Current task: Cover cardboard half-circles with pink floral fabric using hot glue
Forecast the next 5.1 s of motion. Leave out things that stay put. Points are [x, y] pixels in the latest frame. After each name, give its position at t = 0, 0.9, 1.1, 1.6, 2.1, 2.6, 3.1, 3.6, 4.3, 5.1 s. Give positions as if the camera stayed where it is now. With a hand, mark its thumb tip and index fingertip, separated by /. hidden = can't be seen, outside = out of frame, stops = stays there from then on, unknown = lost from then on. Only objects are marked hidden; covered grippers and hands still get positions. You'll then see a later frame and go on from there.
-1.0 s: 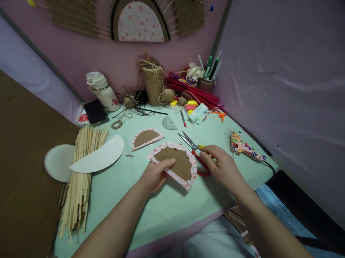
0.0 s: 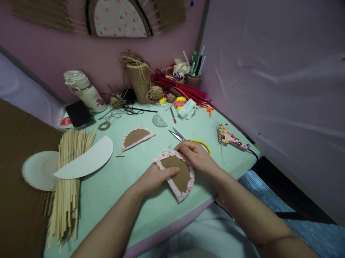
fabric-edged cardboard half-circle: [177, 173] [169, 181] [165, 176] [161, 169] [169, 175] [174, 182] [174, 182] [174, 181] [176, 178] [185, 182]
scissors with red and yellow handles: [186, 143] [185, 143] [187, 143] [186, 146] [180, 159] [181, 160] [181, 162] [194, 141] stops
left hand: [178, 169]/[179, 162] [172, 172]/[182, 157] [163, 161]/[173, 146] [171, 164]/[168, 147] [167, 164]/[172, 148] [175, 175]/[177, 152] [174, 177]/[177, 153] [173, 178]/[183, 152] [179, 165]/[181, 164] [176, 157]/[176, 155]
right hand: [175, 147]/[177, 157] [193, 143]/[191, 145] [195, 150]/[195, 147] [193, 152]/[196, 151] [181, 168]/[181, 160] [184, 170]/[186, 164] [183, 171]/[187, 169] [195, 150]/[200, 152] [176, 153]/[176, 160] [180, 156]/[184, 164]

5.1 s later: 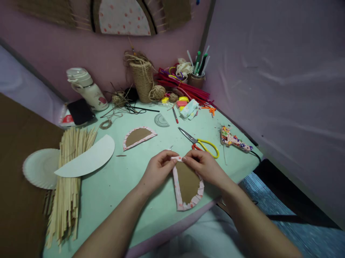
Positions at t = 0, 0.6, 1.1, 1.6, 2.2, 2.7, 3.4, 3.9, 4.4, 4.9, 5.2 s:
fabric-edged cardboard half-circle: [188, 183] [186, 173] [171, 159] [171, 154] [173, 156] [174, 158] stops
floral-patterned hot glue gun: [233, 140] [233, 140] [230, 136] [247, 132] [190, 164] [192, 163] [191, 163] [191, 162] [191, 163] [190, 165] [200, 161]
left hand: [179, 158]/[178, 155] [184, 163]/[185, 161] [169, 152]/[168, 147] [168, 152]/[170, 148] [175, 158]/[182, 161] [177, 160]/[180, 168] [177, 160]/[178, 170] [178, 161]/[181, 163] [177, 160]/[183, 159] [176, 159]/[177, 159] [173, 157]/[176, 151]
right hand: [183, 157]/[187, 165] [186, 154]/[189, 163] [232, 142]/[231, 131] [240, 143]/[235, 137] [191, 170]/[189, 159] [192, 167]/[190, 161] [192, 166]/[192, 165] [193, 165]/[194, 167] [193, 165]/[194, 168] [194, 168]/[193, 167] [198, 166]/[198, 168]

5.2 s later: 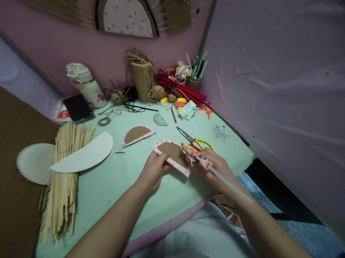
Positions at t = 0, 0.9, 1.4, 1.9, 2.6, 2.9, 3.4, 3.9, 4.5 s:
fabric-edged cardboard half-circle: [173, 156] [171, 150] [171, 150] [171, 150] [172, 150] [169, 148] stops
floral-patterned hot glue gun: [197, 157] [193, 161] [193, 160] [193, 160] [194, 160] [193, 163] [193, 159] stops

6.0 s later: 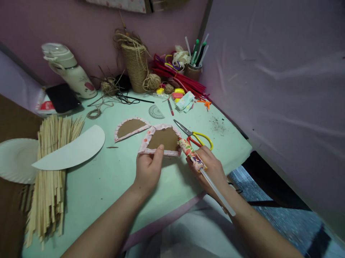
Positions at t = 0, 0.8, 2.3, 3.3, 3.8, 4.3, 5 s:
fabric-edged cardboard half-circle: [162, 140] [154, 135] [141, 133] [129, 133] [135, 135] [136, 137] [142, 143]
scissors with red and yellow handles: [190, 133] [190, 133] [190, 133] [190, 133] [189, 136] [186, 138] [177, 158]
floral-patterned hot glue gun: [192, 155] [201, 154] [220, 133] stops
left hand: [164, 143]/[170, 143] [153, 136]/[151, 131] [137, 133]/[135, 126] [122, 131]/[120, 123] [126, 131]/[127, 126] [127, 129]/[126, 127] [134, 131]/[135, 130]
right hand: [189, 158]/[189, 161] [194, 160]/[193, 165] [193, 129]/[191, 128] [172, 133]/[167, 133] [193, 143]/[194, 143] [192, 148]/[191, 141] [190, 157]/[181, 156]

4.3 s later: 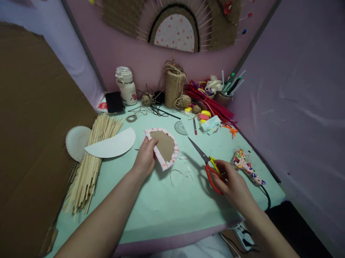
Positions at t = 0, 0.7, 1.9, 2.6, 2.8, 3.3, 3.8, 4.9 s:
fabric-edged cardboard half-circle: [163, 147] [167, 153] [172, 167] [174, 158] [174, 158] [175, 157] [170, 150] [166, 146]
scissors with red and yellow handles: [207, 160] [195, 178] [211, 175] [207, 163] [207, 164] [208, 164] [209, 152] [210, 156]
left hand: [159, 138]/[157, 136] [164, 142]/[164, 140] [177, 153]/[179, 154] [173, 145]/[173, 143] [173, 145]/[173, 143] [174, 145]/[174, 143] [167, 140]/[167, 137] [163, 137]/[163, 134]
right hand: [213, 173]/[212, 165] [210, 182]/[200, 177] [225, 183]/[218, 168] [217, 176]/[212, 164] [218, 177]/[211, 166] [218, 177]/[212, 165] [214, 164]/[213, 155] [176, 139]/[177, 146]

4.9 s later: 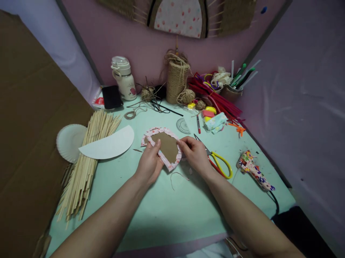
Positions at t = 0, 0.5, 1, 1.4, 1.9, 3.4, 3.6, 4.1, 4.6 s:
fabric-edged cardboard half-circle: [166, 147] [166, 147] [163, 146] [167, 149] [169, 152] [172, 159] [172, 157] [173, 158] [178, 169]
left hand: [163, 138]/[164, 133] [163, 138]/[163, 133] [158, 138]/[158, 131] [163, 140]/[164, 135] [165, 142]/[167, 135] [174, 147]/[174, 143] [173, 145]/[174, 142] [173, 147]/[175, 144] [182, 157]/[183, 155]
right hand: [178, 140]/[179, 147] [179, 140]/[179, 146] [176, 145]/[176, 150] [192, 137]/[181, 134] [179, 148]/[174, 138] [180, 146]/[182, 148] [182, 144]/[180, 147] [184, 143]/[181, 145] [184, 142]/[182, 149]

